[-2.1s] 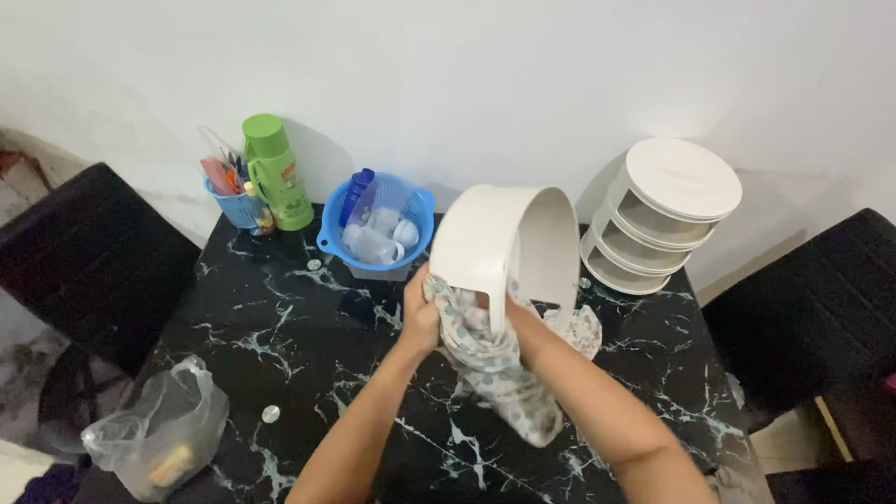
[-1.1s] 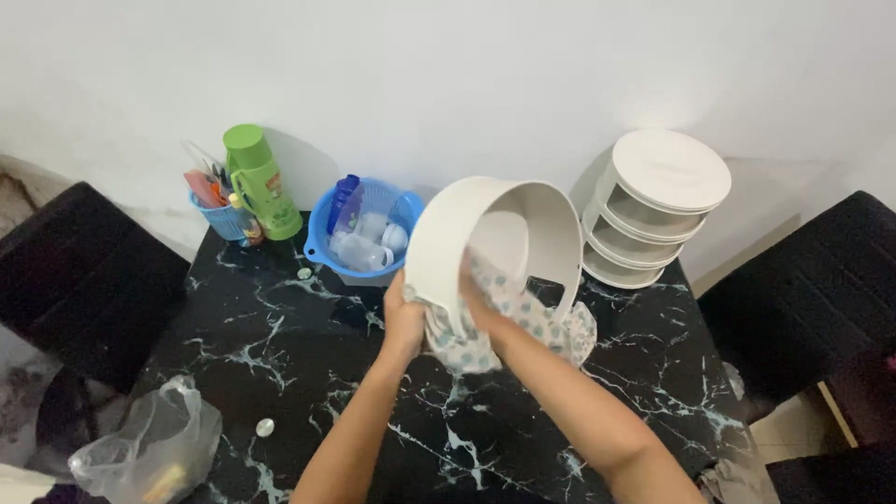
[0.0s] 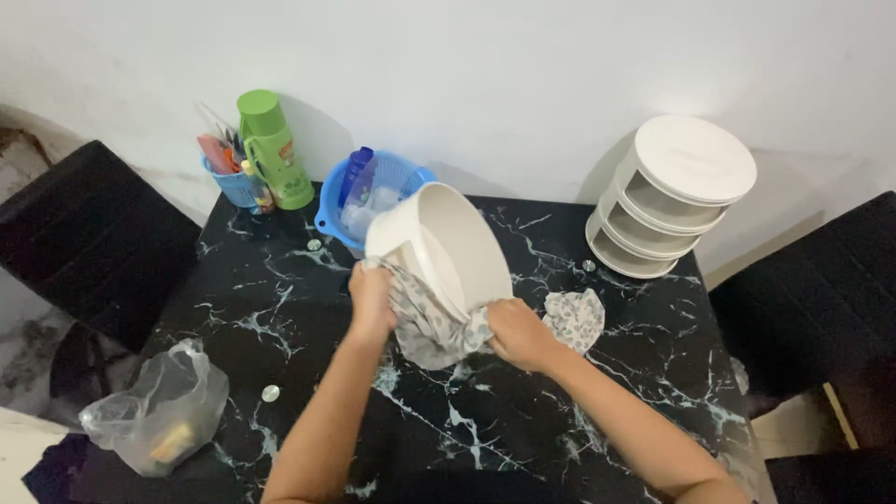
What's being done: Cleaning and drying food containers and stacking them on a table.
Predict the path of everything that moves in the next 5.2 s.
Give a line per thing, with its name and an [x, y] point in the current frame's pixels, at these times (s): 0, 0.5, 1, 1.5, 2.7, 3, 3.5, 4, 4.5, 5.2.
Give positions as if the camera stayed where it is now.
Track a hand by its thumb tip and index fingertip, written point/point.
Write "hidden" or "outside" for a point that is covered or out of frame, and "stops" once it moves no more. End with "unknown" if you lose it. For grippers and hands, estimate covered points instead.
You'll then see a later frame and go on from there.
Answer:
white round food container tier: [440, 252] [436, 230] [428, 231] [453, 219] [496, 230] [508, 225] [476, 232] [469, 226] [436, 234] [479, 235]
polka-dot drying cloth: [434, 322] [422, 311] [426, 312] [452, 324] [467, 309] [465, 294] [467, 288] [460, 289] [461, 300] [489, 305]
left hand: [389, 267]/[398, 251] [380, 263]/[373, 244] [367, 255]/[374, 223] [426, 289]/[411, 261] [456, 237]/[447, 203] [477, 250]/[488, 214] [415, 219]/[416, 230] [417, 233]/[417, 253] [417, 243]/[420, 273] [400, 253]/[405, 261]
right hand: [483, 326]/[478, 314] [449, 292]/[445, 278] [497, 325]/[497, 302] [492, 243]/[477, 242] [505, 278]/[494, 273] [514, 276]/[505, 276] [488, 277]/[506, 258] [452, 272]/[474, 236] [491, 245]/[496, 203] [587, 223]/[579, 225]

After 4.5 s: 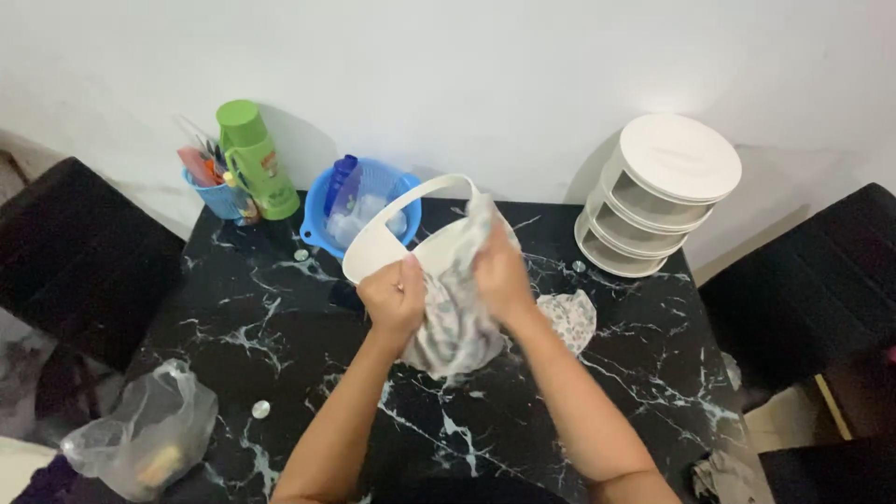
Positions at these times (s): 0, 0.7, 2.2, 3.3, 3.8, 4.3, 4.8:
white round food container tier: [424, 245] [468, 243] [414, 238] [476, 251] [451, 255] [405, 226] [440, 244]
polka-dot drying cloth: [452, 311] [481, 313] [426, 311] [484, 316] [507, 282] [441, 323] [469, 372]
left hand: [405, 255]/[410, 285] [389, 266]/[394, 274] [337, 261]/[355, 269] [420, 291]/[417, 275] [445, 261]/[462, 257] [367, 235]/[399, 217] [352, 249]/[378, 225]
right hand: [480, 254]/[483, 211] [576, 226]/[568, 228] [472, 242]/[448, 242] [526, 244]/[518, 233] [496, 241]/[496, 218] [443, 305]/[449, 261] [496, 289]/[490, 261]

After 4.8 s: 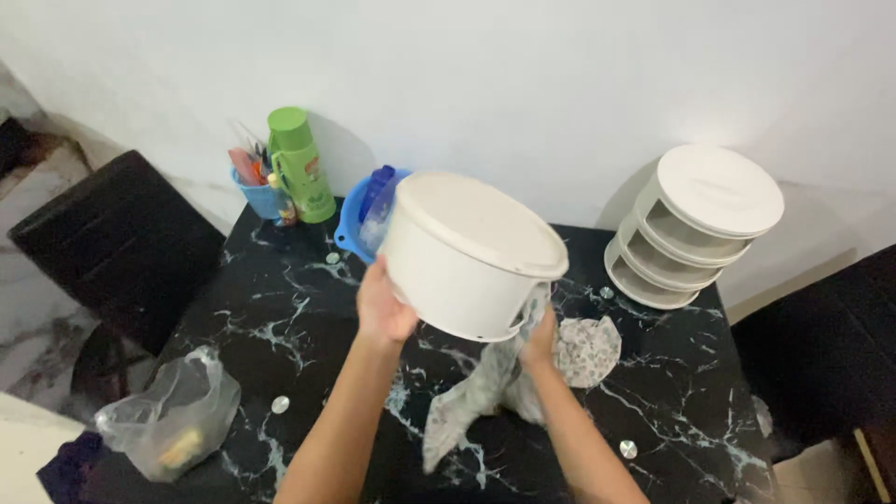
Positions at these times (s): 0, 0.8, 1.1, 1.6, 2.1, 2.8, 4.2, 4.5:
white round food container tier: [473, 252] [453, 269] [439, 256] [433, 245] [436, 250] [456, 233] [399, 283] [443, 265]
polka-dot drying cloth: [490, 381] [495, 378] [475, 374] [477, 362] [512, 333] [500, 312] [480, 371] [474, 352]
left hand: [389, 248]/[415, 228] [386, 261]/[409, 242] [368, 262]/[389, 231] [370, 259]/[396, 235] [429, 263]/[425, 255] [450, 257]/[450, 242] [354, 240]/[366, 229] [432, 281]/[436, 274]
right hand: [524, 302]/[520, 274] [500, 340]/[492, 327] [493, 325]/[488, 309] [510, 299]/[514, 281] [560, 238]/[543, 230] [574, 217]/[565, 188] [479, 323]/[472, 324] [497, 251]/[479, 248]

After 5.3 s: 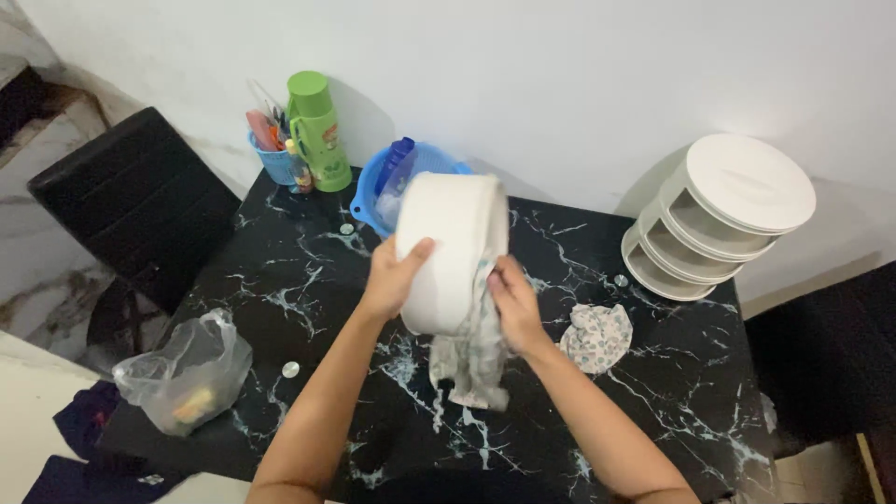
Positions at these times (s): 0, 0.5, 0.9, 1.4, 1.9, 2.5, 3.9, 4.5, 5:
white round food container tier: [451, 252] [428, 226] [466, 226] [459, 240] [433, 237] [429, 224] [508, 186] [499, 227] [501, 226]
polka-dot drying cloth: [473, 347] [491, 351] [503, 337] [519, 300] [476, 315] [547, 288] [463, 295] [469, 280] [473, 277]
left hand: [424, 239]/[428, 229] [410, 216]/[414, 215] [453, 237]/[455, 239] [441, 243]/[446, 227] [417, 241]/[417, 236] [367, 227]/[379, 224] [424, 258]/[461, 254] [515, 288]/[513, 249] [419, 232]/[419, 228]
right hand: [486, 276]/[474, 269] [501, 273]/[482, 267] [511, 239]/[490, 234] [523, 197]/[521, 175] [497, 236]/[484, 238] [659, 209]/[633, 190] [581, 217]/[568, 189] [576, 257]/[553, 230] [568, 255]/[547, 241]

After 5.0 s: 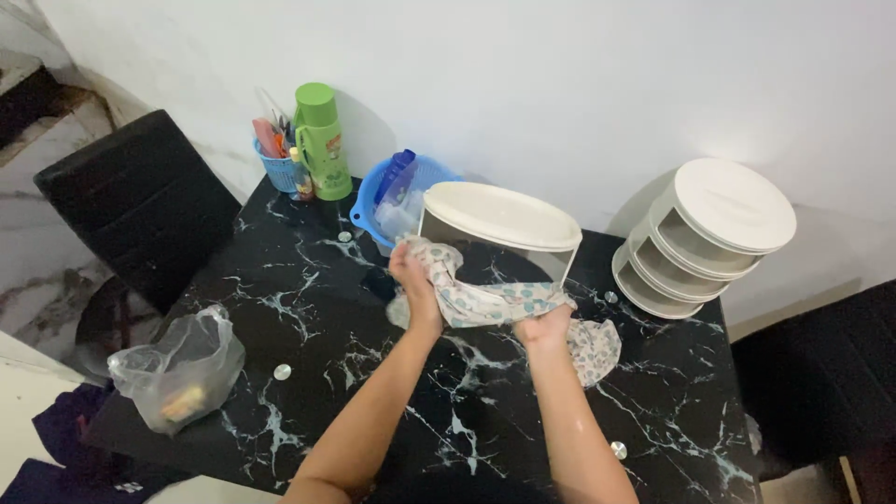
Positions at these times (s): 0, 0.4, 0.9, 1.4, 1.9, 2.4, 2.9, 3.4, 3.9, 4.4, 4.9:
white round food container tier: [498, 245] [467, 252] [426, 240] [432, 233] [474, 254] [466, 284] [452, 259] [462, 267] [475, 285] [504, 295] [487, 284]
polka-dot drying cloth: [469, 294] [480, 296] [443, 305] [444, 297] [461, 350] [523, 330] [493, 345] [547, 357] [525, 313] [503, 398] [517, 370]
left hand: [418, 248]/[418, 244] [385, 251]/[427, 237] [414, 250]/[439, 258] [391, 226]/[426, 219] [441, 282]/[422, 212] [470, 284]/[458, 272] [445, 294]/[434, 286] [388, 267]/[384, 262] [395, 289]/[404, 249] [408, 264]/[428, 259] [384, 246]/[426, 239]
right hand: [562, 275]/[542, 261] [572, 296]/[556, 286] [465, 263]/[466, 236] [477, 281]/[494, 238] [531, 270]/[530, 238] [494, 258]/[506, 229] [528, 237]/[554, 194] [537, 222]/[534, 213] [530, 232]/[538, 228] [448, 357]/[417, 322] [515, 262]/[501, 225]

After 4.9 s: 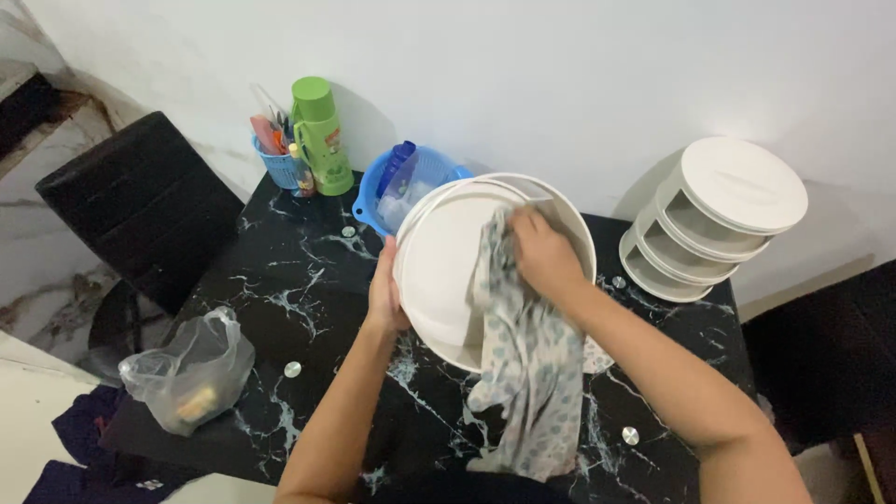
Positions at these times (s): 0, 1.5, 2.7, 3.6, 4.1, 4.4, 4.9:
white round food container tier: [493, 273] [489, 239] [494, 232] [444, 213] [456, 225] [480, 231] [477, 240]
polka-dot drying cloth: [526, 357] [485, 308] [464, 360] [574, 326] [608, 285] [471, 300] [543, 324]
left hand: [388, 239]/[430, 230] [399, 228]/[415, 221] [396, 235]/[411, 233] [340, 209]/[367, 193] [354, 207]/[388, 195] [384, 207]/[418, 201] [381, 211]/[403, 204]
right hand: [520, 250]/[504, 213] [484, 180]/[501, 150] [432, 299]/[425, 293] [594, 287]/[581, 278] [580, 257]/[588, 229] [437, 288]/[454, 232] [482, 315]/[469, 308]

